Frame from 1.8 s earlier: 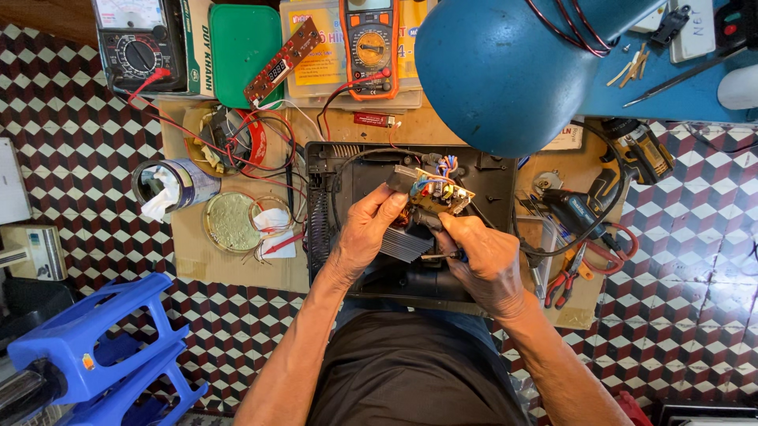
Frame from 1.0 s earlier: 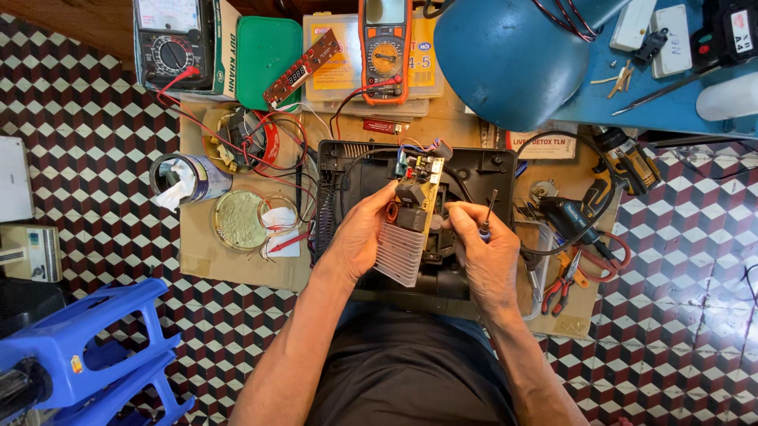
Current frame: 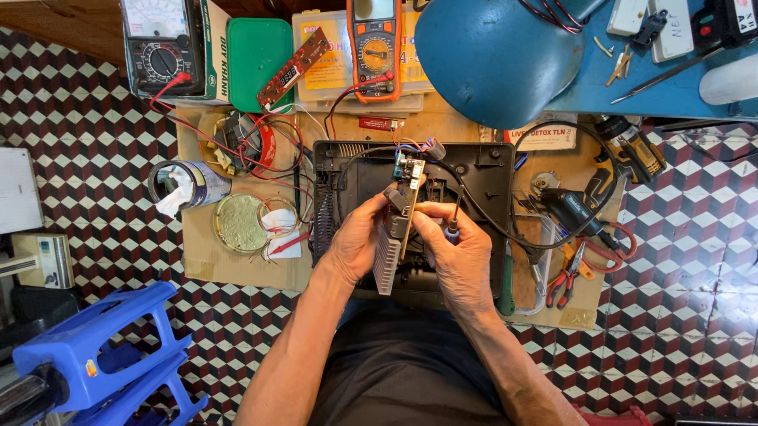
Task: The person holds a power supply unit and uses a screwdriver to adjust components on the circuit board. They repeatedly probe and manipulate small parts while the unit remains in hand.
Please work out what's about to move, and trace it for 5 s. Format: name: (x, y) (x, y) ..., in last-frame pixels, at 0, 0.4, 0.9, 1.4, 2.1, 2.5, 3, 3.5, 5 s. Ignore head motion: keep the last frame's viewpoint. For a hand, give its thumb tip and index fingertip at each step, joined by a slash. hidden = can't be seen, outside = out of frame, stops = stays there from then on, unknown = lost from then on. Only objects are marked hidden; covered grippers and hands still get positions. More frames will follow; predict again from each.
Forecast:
circuit board with finned heatsink: (398, 222) (393, 222) (390, 220) (389, 220) (378, 208) (377, 207) (374, 210) (403, 204) (425, 201)
small blue-handled screwdriver: (452, 227) (447, 225) (445, 222) (444, 219) (458, 216) (432, 242) (444, 232) (456, 223) (473, 203)
left hand: (388, 187)/(410, 183) (389, 186)/(419, 179) (390, 187)/(420, 180) (390, 187)/(422, 179) (378, 185)/(421, 176) (385, 191)/(421, 184) (378, 184)/(418, 189) (378, 172)/(401, 173) (425, 215)/(417, 174)
right hand: (418, 219)/(415, 210) (412, 218)/(408, 207) (408, 216)/(406, 205) (412, 212)/(410, 202) (429, 207)/(425, 199) (399, 229)/(399, 206) (380, 249)/(385, 203) (429, 212)/(420, 196) (439, 195)/(447, 182)

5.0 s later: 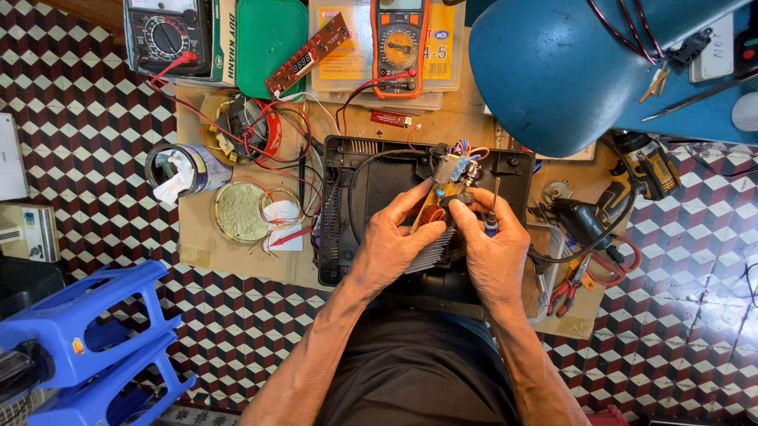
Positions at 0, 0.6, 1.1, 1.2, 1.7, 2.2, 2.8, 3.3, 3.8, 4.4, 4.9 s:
circuit board with finned heatsink: (441, 211) (442, 213) (443, 214) (443, 216) (439, 211) (440, 212) (449, 196) (441, 186) (435, 187) (427, 194) (429, 192)
small blue-handled screwdriver: (491, 217) (495, 216) (494, 217) (494, 217) (491, 219) (492, 217) (503, 197) (519, 187) (500, 191) (492, 193) (492, 193)
left hand: (440, 226)/(433, 180) (439, 229)/(433, 182) (438, 225)/(434, 184) (438, 224)/(435, 185) (434, 223)/(429, 181) (443, 223)/(435, 174) (454, 194)/(448, 145) (428, 181)/(437, 143) (427, 155)/(423, 141) (424, 155)/(420, 134) (420, 158)/(412, 146)
right hand: (456, 205)/(465, 191) (460, 202)/(465, 194) (456, 201)/(473, 191) (455, 202)/(473, 191) (453, 203)/(471, 191) (460, 200)/(468, 189) (469, 178)/(473, 169) (497, 169)/(486, 164) (469, 176)/(461, 169) (461, 180)/(452, 171) (461, 180)/(454, 171)

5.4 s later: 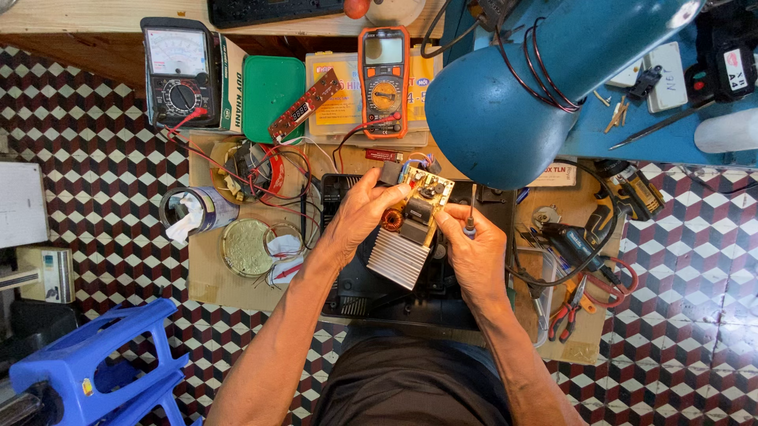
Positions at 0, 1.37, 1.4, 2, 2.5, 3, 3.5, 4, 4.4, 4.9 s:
circuit board with finned heatsink: (410, 225) (411, 225) (412, 228) (418, 246) (412, 251) (418, 258) (431, 264) (431, 243) (421, 219) (420, 218)
small blue-handled screwdriver: (470, 224) (480, 230) (481, 232) (506, 263) (562, 307) hidden hidden hidden hidden (561, 314)
metal tweezers: (540, 314) (540, 314) (540, 314) (540, 314) (539, 305) (538, 297) (530, 296) (540, 315) (453, 211) (446, 201)
left hand: (407, 183)/(390, 169) (419, 193)/(410, 167) (421, 193)/(410, 166) (410, 239)/(419, 220) (405, 246)/(416, 233) (413, 239)/(420, 241) (435, 253)/(443, 242) (439, 228)/(443, 217) (427, 201)/(431, 196) (414, 183)/(429, 185)
right hand: (439, 215)/(434, 214) (436, 214)/(431, 211) (435, 214)/(430, 211) (453, 239)/(443, 238) (548, 309)/(549, 302) (528, 315)/(538, 307) (530, 308)/(541, 302) (536, 319)/(526, 299) (465, 219)/(458, 210) (452, 203)/(444, 194)

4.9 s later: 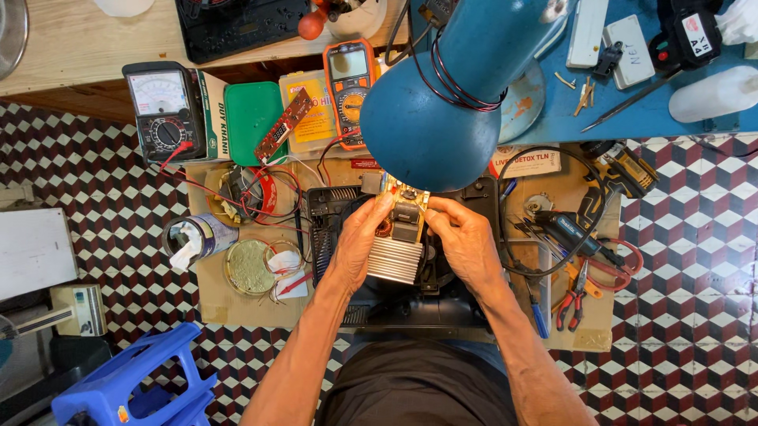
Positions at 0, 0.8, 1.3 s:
left hand: (386, 198)/(405, 198) (407, 207)/(398, 194) (431, 241)/(380, 184)

